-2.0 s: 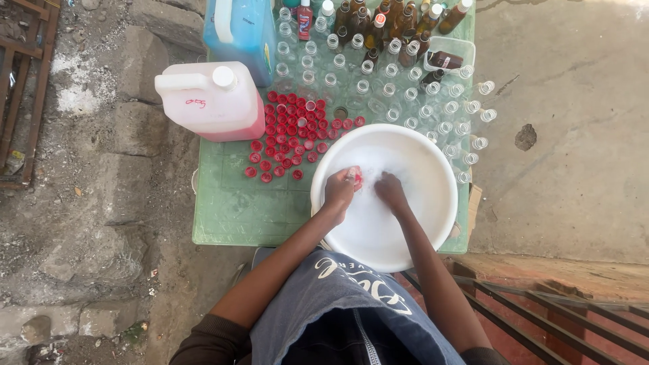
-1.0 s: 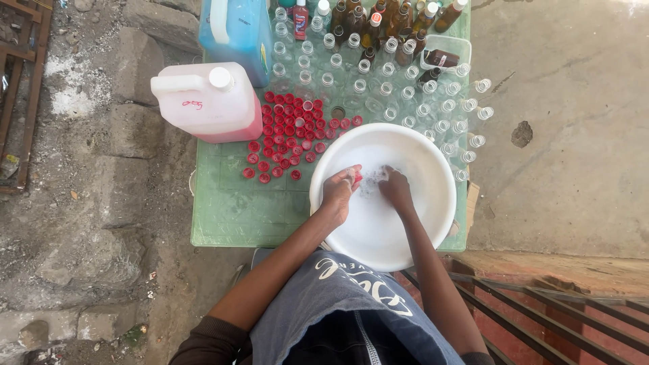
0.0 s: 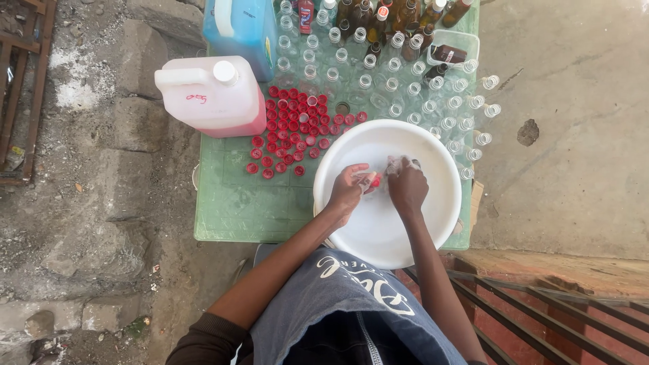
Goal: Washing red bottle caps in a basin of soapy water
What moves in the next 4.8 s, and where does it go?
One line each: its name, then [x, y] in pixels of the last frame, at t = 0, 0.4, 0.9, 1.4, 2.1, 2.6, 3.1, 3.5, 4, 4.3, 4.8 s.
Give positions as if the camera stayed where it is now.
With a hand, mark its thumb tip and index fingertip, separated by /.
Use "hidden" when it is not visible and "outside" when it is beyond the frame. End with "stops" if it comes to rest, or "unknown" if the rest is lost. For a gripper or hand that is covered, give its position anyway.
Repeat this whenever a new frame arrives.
soapy grey scrubbing cloth: [398, 165] [379, 173] [377, 163] [397, 175] [389, 189] [375, 197] [375, 196] [382, 191] [412, 167] [421, 169] [406, 175]
handful of red bottle caps: [374, 181] [360, 184] [362, 186] [371, 187] [332, 143] [288, 149] [307, 142] [304, 142] [321, 151] stops
left hand: [374, 175]/[368, 166] [358, 169]/[360, 174] [362, 182]/[371, 184] [381, 189]/[374, 174] [334, 145]/[333, 138] [293, 147]/[287, 145] [308, 149]/[307, 152] [305, 147]/[303, 144] [347, 180]/[350, 162] [382, 211]/[394, 183] [390, 228]/[385, 224]
right hand: [395, 173]/[403, 163] [372, 170]/[369, 165] [375, 170]/[383, 155] [393, 179]/[405, 168] [391, 191]/[391, 182] [377, 200]/[377, 191] [372, 203]/[376, 193] [381, 198]/[386, 187] [411, 166]/[409, 156] [422, 171]/[420, 157] [410, 184]/[405, 165]

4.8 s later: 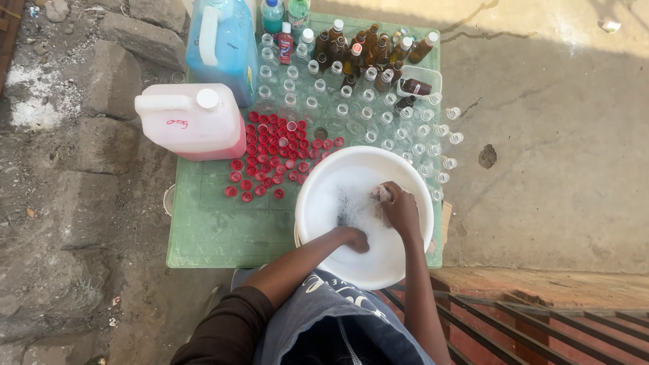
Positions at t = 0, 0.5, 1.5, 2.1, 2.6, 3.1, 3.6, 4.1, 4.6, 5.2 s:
soapy grey scrubbing cloth: [381, 197] [378, 196] [359, 193] [376, 192] [353, 194] [373, 190] [351, 194] [375, 193] [355, 186] [370, 193]
left hand: [367, 248]/[362, 244] [351, 218]/[347, 212] [354, 194]/[356, 182] [337, 190]/[338, 190] [348, 194]/[346, 189] [344, 186]/[341, 187] [342, 193]/[342, 186] [336, 186]/[338, 188] [342, 194]/[344, 187] [335, 184]/[336, 191]
right hand: [385, 205]/[380, 187] [384, 204]/[382, 188] [354, 187]/[361, 186] [367, 196]/[375, 181] [352, 193]/[357, 184] [365, 201]/[373, 185] [345, 194]/[352, 185] [370, 199]/[370, 188] [352, 186]/[359, 181] [361, 197]/[367, 191]

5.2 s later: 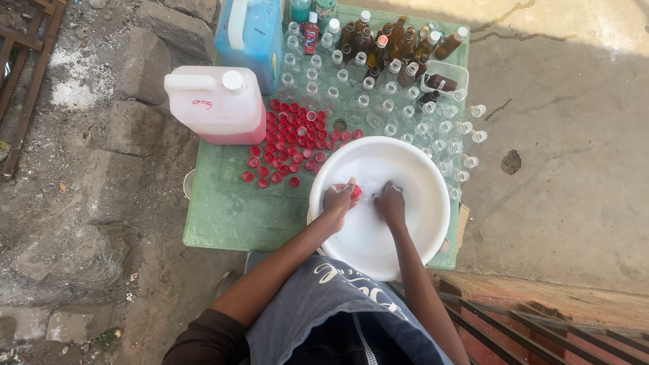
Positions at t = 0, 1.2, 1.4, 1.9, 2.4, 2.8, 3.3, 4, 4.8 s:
soapy grey scrubbing cloth: [386, 192] [378, 194] [374, 202] [386, 201] [391, 205] [396, 210] [393, 215] [396, 208] [392, 209]
handful of red bottle caps: [355, 193] [368, 194] [357, 186] [327, 162] [291, 133] [311, 131] [319, 128] [332, 122] hidden
left hand: [352, 179]/[352, 186] [370, 189]/[372, 194] [373, 190]/[367, 194] [373, 195]/[373, 203] [297, 136]/[297, 126] [307, 133]/[309, 135] [349, 152]/[352, 146] [320, 124]/[318, 118] [352, 216]/[351, 215]
right hand: [377, 194]/[384, 189] [375, 190]/[375, 192] [370, 198]/[363, 198] [390, 203]/[391, 196] [386, 194]/[392, 198] [392, 201]/[399, 204] [388, 207]/[393, 207] [391, 198]/[399, 200] [390, 211]/[397, 197]

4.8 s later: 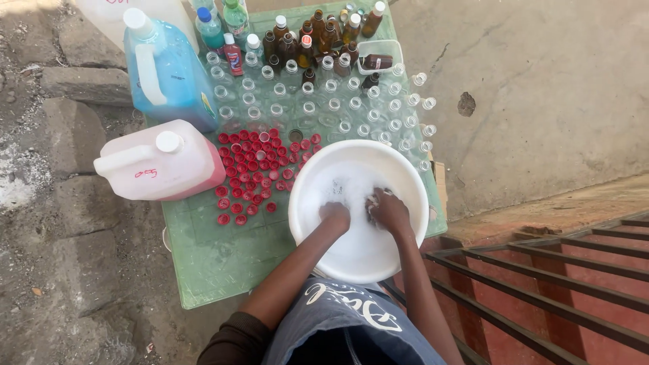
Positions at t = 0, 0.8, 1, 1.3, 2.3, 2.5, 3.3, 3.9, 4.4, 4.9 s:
soapy grey scrubbing cloth: [374, 204] [344, 190] [346, 183] [361, 189] [349, 198] [345, 204] [357, 214] [346, 190] [350, 195] [338, 206]
handful of red bottle caps: hidden hidden hidden [330, 191] [335, 193] [335, 190] [340, 198] [327, 201] [334, 207] [335, 205]
left hand: [339, 221]/[339, 220] [333, 199]/[324, 193] [333, 197]/[331, 191] [330, 183]/[334, 182] [337, 194]/[333, 187] [335, 192]/[335, 183] [346, 190]/[348, 187] [324, 195]/[326, 190] [331, 204]/[332, 193] [323, 211]/[327, 198]
right hand: [373, 207]/[375, 190] [345, 193]/[342, 185] [345, 196]/[349, 186] [357, 195]/[364, 189] [355, 208]/[352, 203] [347, 211]/[343, 208] [348, 193]/[341, 194] [344, 199]/[340, 182] [349, 192]/[352, 192] [334, 203]/[333, 201]

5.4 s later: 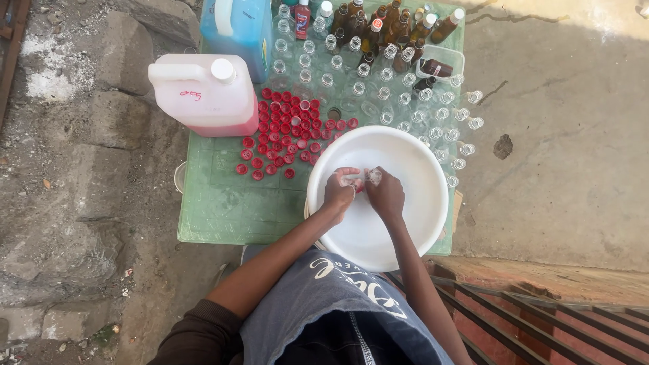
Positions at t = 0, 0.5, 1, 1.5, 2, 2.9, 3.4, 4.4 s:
soapy grey scrubbing cloth: [372, 177] [368, 186] [369, 174] [382, 178] [378, 196] [368, 212] [368, 210] [415, 186]
handful of red bottle caps: [358, 184] [347, 183] [353, 185] [361, 187] [337, 149] [333, 132] [334, 134] hidden
left hand: [359, 183]/[359, 172] [346, 175]/[353, 175] [357, 175]/[365, 168] [360, 174]/[367, 174] [335, 149]/[341, 157] [330, 144]/[335, 139] [334, 145]/[341, 142] [380, 222]/[381, 213]
right hand: [367, 174]/[371, 184] [370, 176]/[366, 172] [365, 169]/[369, 176] [381, 176]/[384, 177] [377, 191]/[379, 193] [365, 199]/[368, 209] [365, 197]/[368, 208] [409, 179]/[404, 175]

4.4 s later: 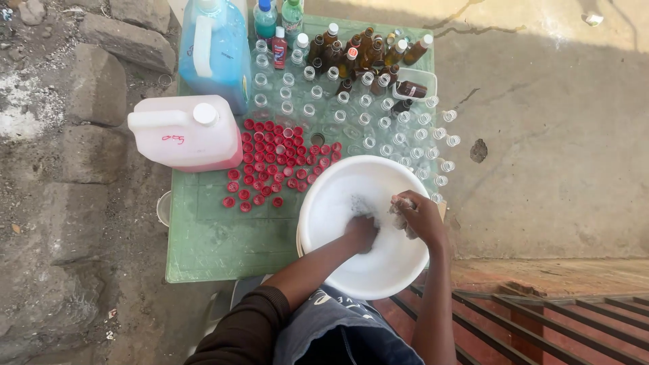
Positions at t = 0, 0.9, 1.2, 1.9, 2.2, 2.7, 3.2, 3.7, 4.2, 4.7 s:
soapy grey scrubbing cloth: [402, 211] [379, 211] [366, 207] [392, 200] [365, 211] [359, 208] [362, 206] [362, 211] [366, 214] [365, 217]
handful of red bottle caps: hidden [353, 207] [350, 206] [343, 202] [343, 202] [346, 200] [340, 210] [348, 207] stops
left hand: [371, 243]/[370, 233] [361, 211]/[359, 205] [368, 200]/[373, 201] [328, 190]/[349, 195] [337, 192]/[344, 191] [344, 184]/[347, 192] [339, 204]/[338, 197] [346, 199]/[346, 195] [342, 198]/[345, 200] [345, 202]/[342, 206]
right hand: [396, 205]/[390, 201] [373, 209]/[383, 201] [369, 195]/[373, 197] [376, 207]/[387, 195] [366, 205]/[362, 197] [354, 210]/[360, 206] [363, 201]/[363, 200] [359, 207]/[362, 207] [362, 211]/[362, 203] [355, 231]/[354, 219]

